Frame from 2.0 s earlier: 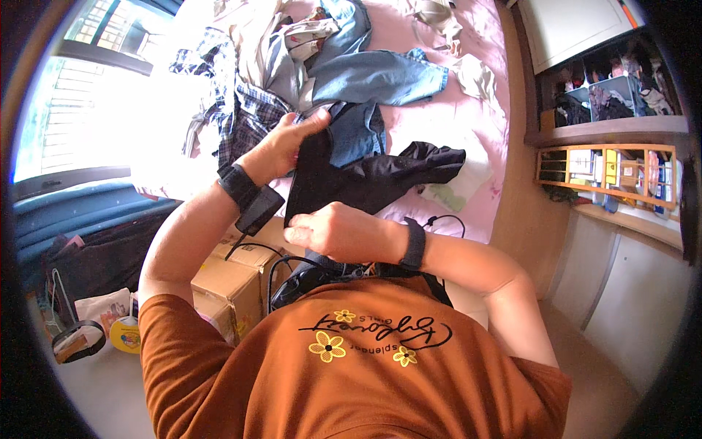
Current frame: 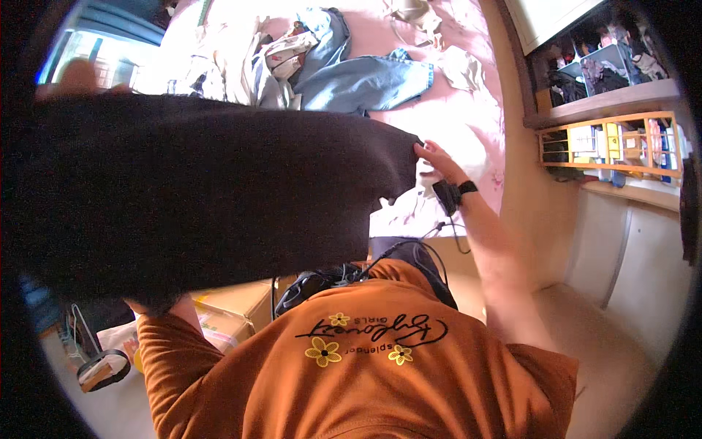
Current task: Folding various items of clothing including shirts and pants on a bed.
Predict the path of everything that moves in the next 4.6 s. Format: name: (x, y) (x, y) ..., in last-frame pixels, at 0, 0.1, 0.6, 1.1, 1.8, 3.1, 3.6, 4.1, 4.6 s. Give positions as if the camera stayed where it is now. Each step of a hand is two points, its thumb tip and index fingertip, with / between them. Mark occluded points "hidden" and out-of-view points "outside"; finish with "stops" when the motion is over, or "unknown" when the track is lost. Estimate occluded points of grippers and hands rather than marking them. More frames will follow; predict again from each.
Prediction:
black T-shirt: (230, 192) (225, 228) (335, 157) (347, 193) (340, 192) (363, 122) (369, 74) (355, 99) (368, 127)
left hand: (58, 152)/(106, 69) (43, 153)/(74, 66) (136, 222)/(133, 202) (236, 239)/(241, 227) (210, 253)/(213, 240) (218, 165)/(221, 154) (204, 134)/(210, 125) (192, 121)/(197, 113) (254, 195)/(259, 187)
right hand: (416, 146)/(421, 143) (405, 148)/(394, 150) (480, 150)/(485, 134) (436, 168)/(446, 157) (444, 168)/(439, 155) (486, 103)/(484, 99) (498, 58)/(496, 53) (488, 53)/(497, 39) (481, 142)/(480, 138)

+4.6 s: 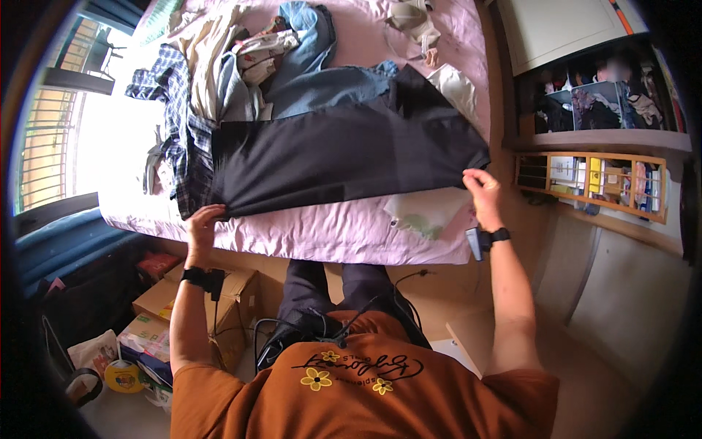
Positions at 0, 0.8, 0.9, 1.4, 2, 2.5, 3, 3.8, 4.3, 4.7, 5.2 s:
black T-shirt: (346, 151) (345, 186) (342, 181) (345, 191) (343, 189) (341, 188) (341, 188) (346, 188) stops
left hand: (215, 217)/(221, 209) (324, 210)/(327, 205) (351, 205)/(358, 196) (380, 189)/(382, 184) (386, 167)/(376, 171) (381, 166)/(380, 174) (382, 172)/(377, 182) (388, 168)/(385, 176) (411, 170)/(404, 179) (410, 189)/(395, 191) (406, 216)/(405, 205)
right hand: (466, 177)/(465, 172) (426, 135)/(433, 121) (414, 129)/(422, 115) (439, 194)/(429, 190) (410, 178)/(412, 177) (413, 173)/(412, 163) (433, 186)/(431, 174) (427, 185)/(429, 179) (427, 183)/(426, 179) (447, 167)/(448, 161) (446, 160)/(452, 153)

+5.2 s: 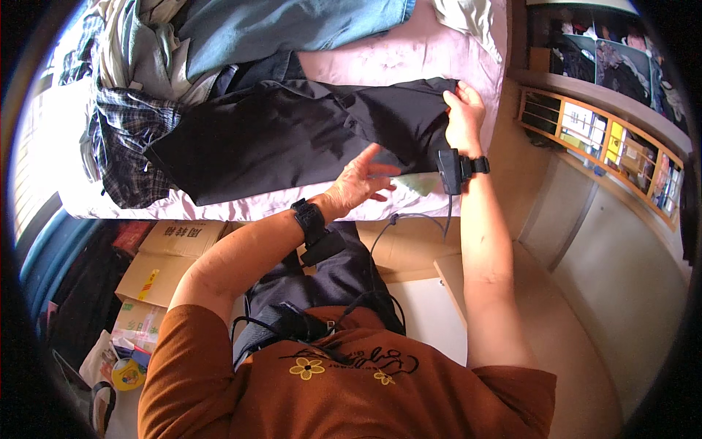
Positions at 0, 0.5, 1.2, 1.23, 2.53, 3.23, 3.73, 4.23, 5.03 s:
black T-shirt: (307, 134) (310, 134) (259, 134) (252, 133) (299, 132) (311, 140) (215, 193) (53, 204) (54, 188)
left hand: (387, 172)/(387, 152) (368, 165)/(380, 137) (284, 115)/(328, 116) (268, 118)/(312, 119) (268, 144)/(288, 141) (281, 154)/(263, 158) (173, 219)/(182, 208) (48, 221)/(48, 213) (148, 209)/(134, 175)
right hand: (446, 92)/(454, 82) (451, 125)/(461, 122) (319, 149)/(327, 137) (302, 158)/(308, 143) (312, 173)/(314, 140) (319, 146)/(324, 143) (215, 192)/(219, 169) (141, 189)/(138, 177) (177, 112)/(165, 107)

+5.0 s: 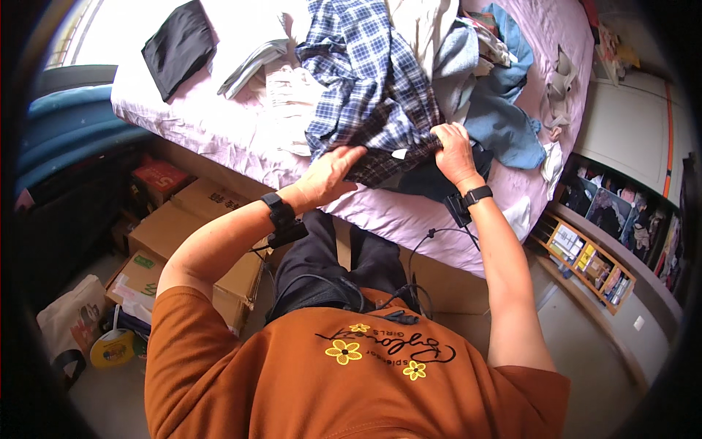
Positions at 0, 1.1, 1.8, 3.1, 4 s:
blue plaid pants: (367, 93) (513, 225) (574, 218) (544, 230) (543, 222)
left hand: (352, 189)/(363, 150) (531, 346)/(523, 321) (532, 306)/(536, 286) (534, 294)/(563, 288) (530, 310)/(557, 298)
right hand: (443, 144)/(435, 131) (522, 214)/(516, 206) (594, 226)/(593, 215) (540, 239)/(542, 222) (527, 225)/(532, 201)

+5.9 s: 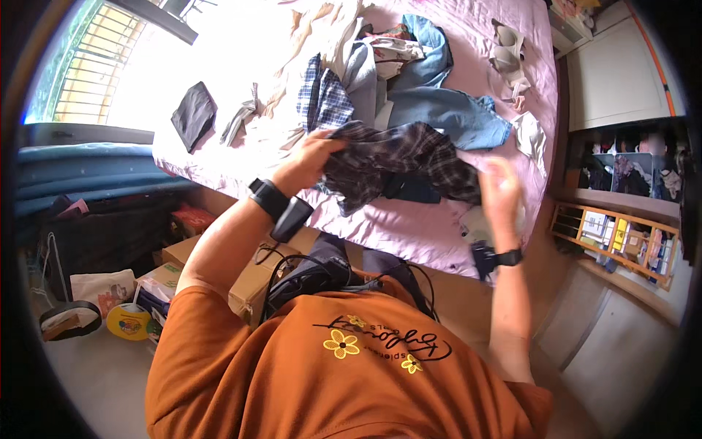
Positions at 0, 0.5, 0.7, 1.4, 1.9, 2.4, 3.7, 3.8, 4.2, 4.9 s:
blue plaid pants: (384, 151) (399, 165) (398, 178) (409, 168) (406, 159) (402, 168) (419, 180) (419, 175) (406, 174) (417, 187)
left hand: (339, 144)/(344, 138) (408, 206)/(404, 202) (438, 250)/(413, 245) (402, 220)/(409, 208) (405, 198)/(409, 186) (405, 246)/(407, 232) (393, 181)/(390, 130) (395, 191)/(397, 162) (412, 230)/(414, 212) (364, 143)/(358, 136)
right hand: (491, 175)/(492, 171) (381, 175)/(380, 169) (401, 180)/(398, 173) (415, 171)/(412, 161) (413, 166)/(411, 154) (416, 173)/(414, 159) (415, 168)/(417, 149) (415, 165)/(417, 146) (417, 178)/(421, 156) (394, 209)/(391, 182)

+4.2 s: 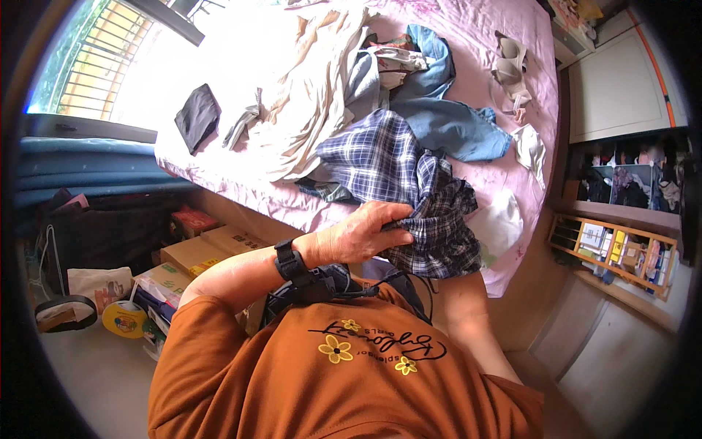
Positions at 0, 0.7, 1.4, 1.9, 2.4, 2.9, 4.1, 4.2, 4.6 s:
blue plaid pants: (406, 184) (416, 197) (352, 177) (356, 216) (519, 65) hidden (466, 81) (458, 85) (426, 114)
left hand: (410, 240)/(413, 222) (365, 152)/(359, 145) (249, 82)/(268, 81) (298, 189)/(325, 159) unknown
right hand: (417, 189)/(421, 167) (393, 219)/(390, 191) (485, 304)/(496, 289) (406, 227)/(392, 195) unknown

